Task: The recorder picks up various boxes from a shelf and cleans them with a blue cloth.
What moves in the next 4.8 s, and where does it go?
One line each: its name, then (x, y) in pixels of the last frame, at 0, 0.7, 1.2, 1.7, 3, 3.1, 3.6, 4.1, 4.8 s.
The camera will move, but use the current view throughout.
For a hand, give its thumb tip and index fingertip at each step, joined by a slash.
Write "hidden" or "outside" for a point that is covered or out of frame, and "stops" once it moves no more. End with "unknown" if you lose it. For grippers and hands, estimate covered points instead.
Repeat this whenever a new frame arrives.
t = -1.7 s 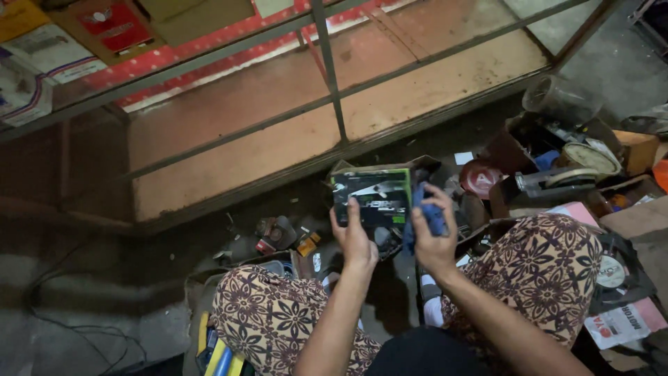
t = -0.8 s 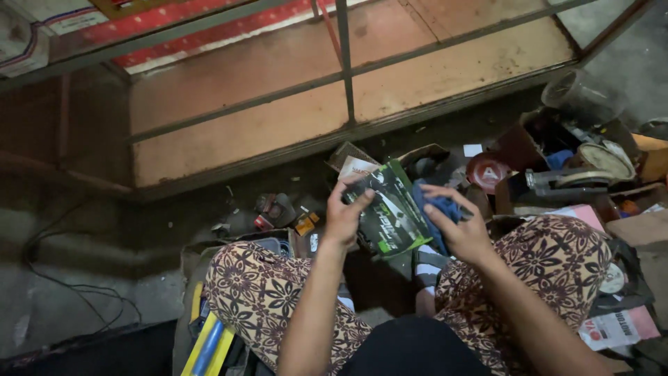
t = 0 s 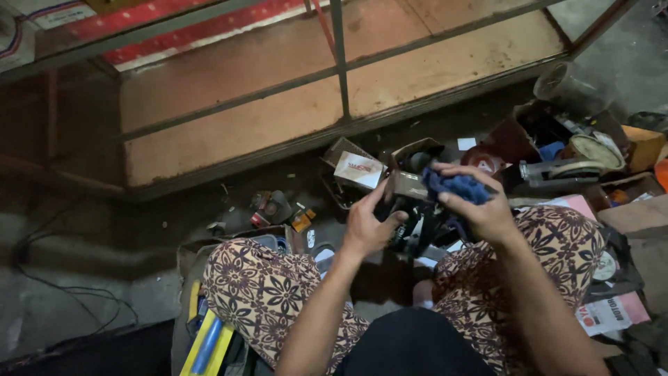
stack of black, green and red product boxes: (415, 211) (396, 207) (383, 202) (389, 213) (371, 193) (368, 197) (361, 194) (352, 189) (381, 195)
blue cloth: (455, 189) (431, 189) (419, 191) (422, 185) (404, 200) (395, 215) (406, 191) (401, 195) (410, 192)
left hand: (411, 218)/(392, 176) (370, 179)/(369, 165) (366, 185)/(379, 179) (373, 187)/(392, 187) (347, 175)/(367, 168) (343, 172)/(368, 175) (326, 186)/(348, 169) (352, 186)/(340, 181) (408, 207)/(355, 156)
right hand: (434, 199)/(440, 177) (407, 192)/(416, 169) (396, 205)/(396, 187) (403, 187)/(404, 166) (389, 208)/(390, 184) (377, 227)/(373, 202) (385, 192)/(396, 166) (383, 211)/(389, 175) (388, 195)/(405, 172)

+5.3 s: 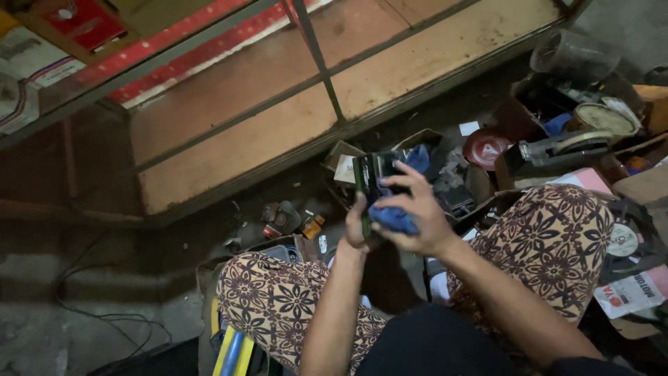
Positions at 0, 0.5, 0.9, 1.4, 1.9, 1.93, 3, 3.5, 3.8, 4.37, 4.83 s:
stack of black, green and red product boxes: (376, 188) (379, 200) (392, 218) (402, 250) (373, 200) (369, 195) (393, 159) (383, 166) (394, 168) (415, 136) (425, 133)
blue cloth: (392, 216) (398, 201) (414, 187) (407, 197) (421, 186) (417, 184) hidden hidden hidden (400, 195) (408, 191)
left hand: (358, 200)/(381, 192) (369, 209)/(379, 204) (391, 228)/(395, 216) (381, 277)/(402, 232) (348, 218)/(360, 197) (346, 214)/(360, 190) (413, 195)/(398, 170) (392, 193)/(387, 168) (390, 180)/(389, 164) (346, 171)/(383, 159) (422, 199)/(405, 177)
right hand: (372, 227)/(376, 204) (378, 212)/(382, 189) (386, 197)/(395, 176) (396, 208)/(386, 196) (420, 173)/(417, 164) (416, 178)/(415, 165) (436, 149)/(420, 144) (424, 141)/(432, 132) (406, 169)/(403, 140) (416, 160)/(416, 146) (417, 146)/(428, 141)

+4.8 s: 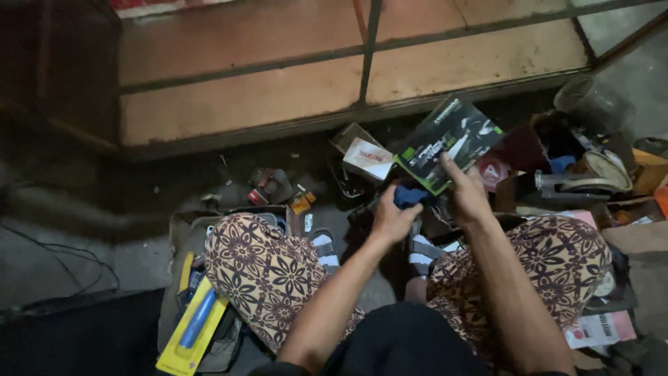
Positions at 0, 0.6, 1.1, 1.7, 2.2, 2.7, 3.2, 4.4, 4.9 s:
stack of black, green and red product boxes: (449, 144) (415, 156) (413, 172) (409, 159) (378, 190) (408, 172) (416, 177) (399, 185) outside
blue cloth: (410, 196) (398, 188) (396, 160) (357, 165) (338, 160) (370, 178) hidden (330, 175) (327, 174)
left hand: (423, 208)/(409, 182) (422, 195)/(399, 179) (410, 165)/(394, 157) (367, 155)/(363, 152) (345, 152)/(347, 155) (380, 171)/(379, 168) (380, 166)/(398, 179) (311, 146)/(325, 150) (300, 150)/(318, 163)
right hand: (439, 155)/(447, 153) (431, 185)/(428, 146) (416, 186)/(411, 171) (445, 162)/(413, 161) (398, 183)/(395, 164) (436, 152)/(410, 171) (436, 175)/(453, 146) (422, 173)/(416, 175) outside

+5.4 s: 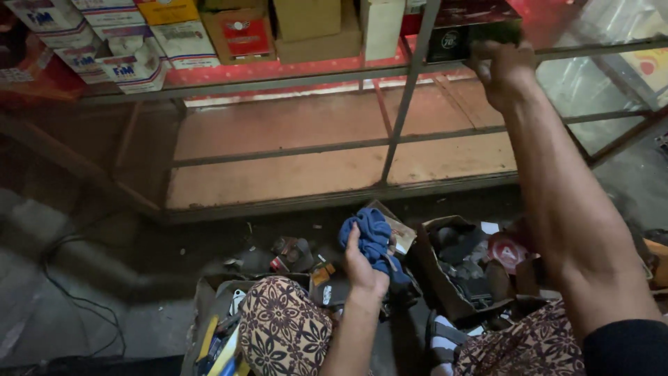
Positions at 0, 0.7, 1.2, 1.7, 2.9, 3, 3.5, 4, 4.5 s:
stack of black, green and red product boxes: (472, 31) (463, 41) (460, 35) (457, 38) (459, 40) hidden hidden hidden hidden
blue cloth: (371, 239) (376, 241) (378, 246) (380, 249) (380, 240) (381, 234) (412, 226) (485, 247) (453, 244)
left hand: (356, 226)/(368, 219) (361, 228)/(376, 219) (364, 230)/(377, 223) (364, 232)/(378, 225) (363, 225)/(381, 219) (360, 218)/(373, 221) (387, 218)/(396, 199) (487, 271)/(481, 241) (357, 205)/(348, 213)
right hand: (489, 45)/(499, 33) (451, 48)/(508, 9) (438, 57)/(466, 12) (434, 64)/(463, 18) (485, 45)/(526, 17) (502, 71)/(493, 81) (470, 234)/(428, 227) (481, 231)/(476, 228) (446, 234)/(449, 229)

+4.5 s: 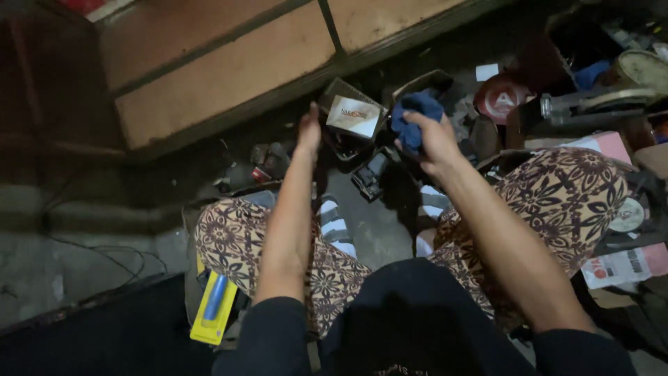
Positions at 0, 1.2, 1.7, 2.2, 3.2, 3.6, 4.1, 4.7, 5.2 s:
blue cloth: (415, 118) (434, 94) (388, 117) (416, 112) (393, 131) (409, 107) (419, 99) (398, 104) (385, 118)
small white box with red logo: (353, 117) (374, 101) (390, 152) (398, 153) (392, 164) (397, 149) (396, 141) (383, 142) (375, 150)
left hand: (315, 102)/(317, 113) (360, 107)/(336, 98) (379, 136)/(371, 123) (408, 144)/(395, 126) (402, 162)/(381, 113) (400, 156)/(377, 116) (392, 152)/(366, 111) (393, 152)/(363, 109) (368, 133)/(359, 116)
right hand: (402, 109)/(412, 100) (415, 101)/(451, 61) (387, 133)/(383, 109) (411, 125)/(413, 99) (372, 143)/(391, 102) (401, 107)/(404, 102) (410, 100)/(418, 80) (385, 122)/(385, 108) (375, 132)/(371, 117)

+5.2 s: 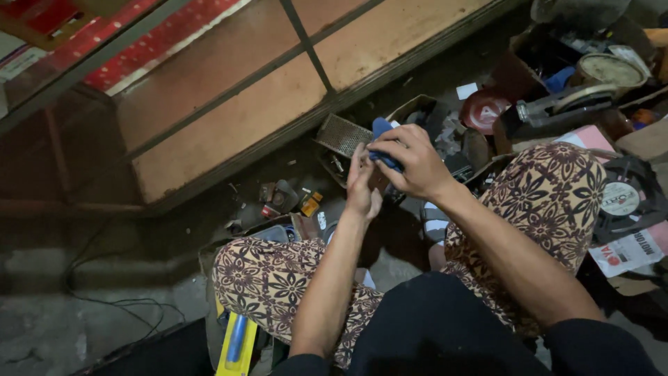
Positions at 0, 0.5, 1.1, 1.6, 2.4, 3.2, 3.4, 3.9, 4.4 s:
blue cloth: (384, 145) (382, 157) (383, 160) (386, 157) (407, 146) (453, 116) (404, 134) (465, 121) (427, 155)
small white box with red logo: (378, 175) (367, 150) (356, 149) (352, 142) (375, 165) (409, 158) (394, 147) (405, 170) (412, 206)
left hand: (369, 160)/(359, 144) (348, 152)/(344, 146) (324, 152)/(320, 146) (316, 144)/(307, 142) (346, 149)/(330, 136) (413, 180)/(383, 143) (402, 174)/(371, 140) (396, 195)/(383, 146) (392, 217)/(401, 172)
right hand: (376, 159)/(371, 146) (373, 181)/(371, 165) (374, 183)/(371, 169) (383, 173)/(375, 163) (392, 147)/(389, 129) (437, 104)/(447, 77) (400, 184)/(389, 148) (458, 101)/(453, 77) (413, 151)/(400, 137)

